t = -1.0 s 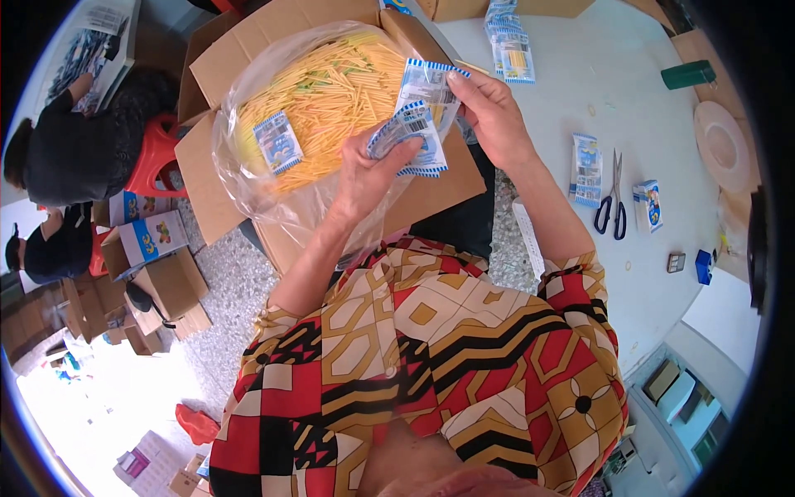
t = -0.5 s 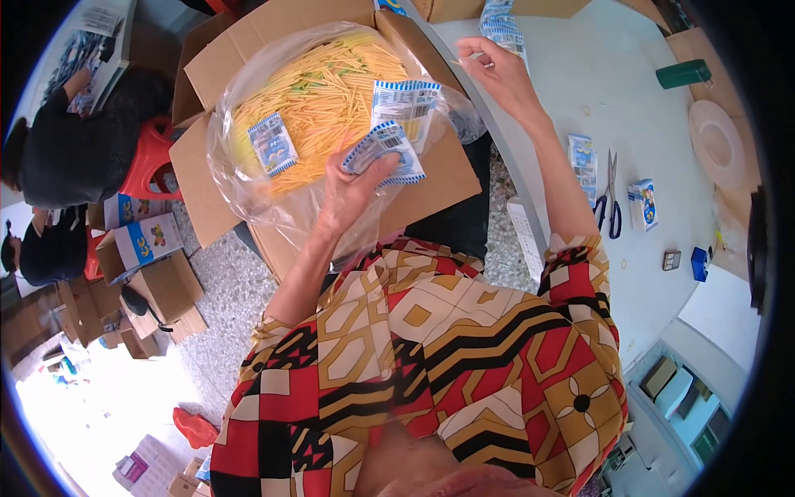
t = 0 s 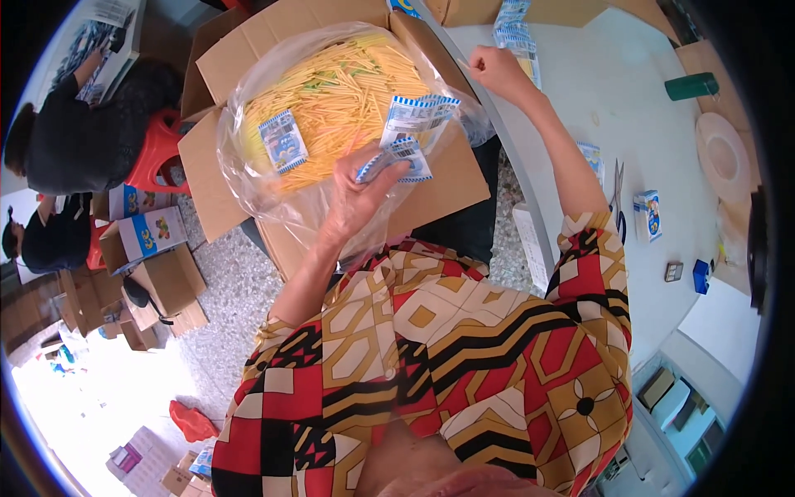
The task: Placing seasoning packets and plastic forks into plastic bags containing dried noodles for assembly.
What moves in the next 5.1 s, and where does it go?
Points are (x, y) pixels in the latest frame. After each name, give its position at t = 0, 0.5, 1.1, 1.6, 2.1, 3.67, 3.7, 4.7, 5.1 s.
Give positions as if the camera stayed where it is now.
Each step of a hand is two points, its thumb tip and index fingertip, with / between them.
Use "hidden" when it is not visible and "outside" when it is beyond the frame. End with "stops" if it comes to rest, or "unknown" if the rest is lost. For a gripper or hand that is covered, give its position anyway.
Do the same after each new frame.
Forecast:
stack of blue-and-white plastic packets: (395, 162) (383, 165) (378, 164) (377, 159) (386, 153) (271, 187) (270, 188) (257, 197) (262, 202)
blue-and-white packet with yellow sticks: (416, 119) (409, 125) (403, 120) (398, 111) (482, 87) (452, 101) stops
single yellow noodle stick: (463, 63) (433, 84) (431, 91) hidden hidden hidden hidden hidden hidden
blue-and-white plastic packet: hidden hidden hidden hidden hidden (301, 187) (301, 188) (278, 203) (294, 207)
left hand: (401, 167)/(403, 164) (392, 168)/(392, 165) (389, 169)/(390, 164) (389, 164)/(390, 151) (400, 157)/(399, 140) (288, 197)/(286, 177) (288, 197)/(285, 178) (284, 211)/(271, 184) (290, 219)/(281, 191)
right hand: (477, 68)/(473, 61) (452, 82)/(439, 57) (444, 84)/(427, 74) (435, 97)/(416, 77) (496, 88)/(483, 77) (292, 172)/(300, 159) (294, 174)/(302, 161) (287, 194)/(265, 175) (283, 199)/(285, 186)

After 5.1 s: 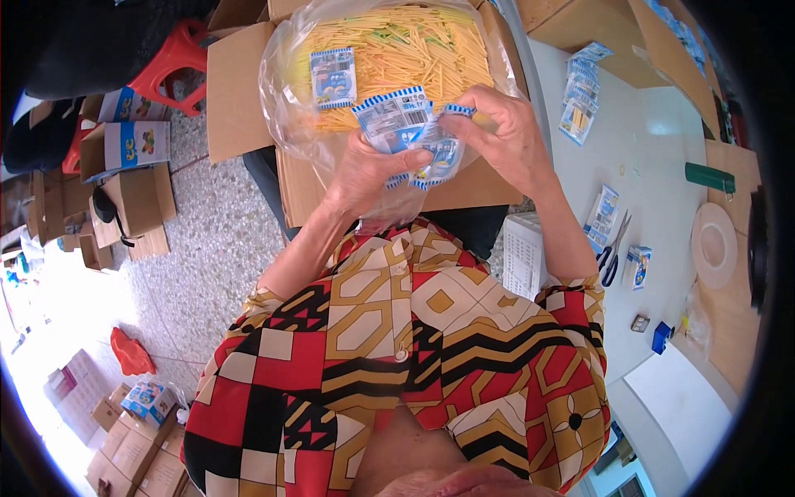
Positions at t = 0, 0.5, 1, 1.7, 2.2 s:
stack of blue-and-white plastic packets: (393, 122) (386, 119) (384, 120) (389, 127) (401, 141)
blue-and-white plastic packet: (442, 144) (433, 138) (427, 142) (424, 151) (435, 164)
left hand: (427, 156)/(420, 120) (420, 150)/(413, 116) (415, 155)/(410, 123) (416, 161)/(414, 131) (428, 172)/(425, 140)
right hand: (444, 128)/(448, 117) (449, 134)/(447, 105) (452, 147)/(453, 130) (453, 154)/(451, 147) (449, 176)/(450, 163)

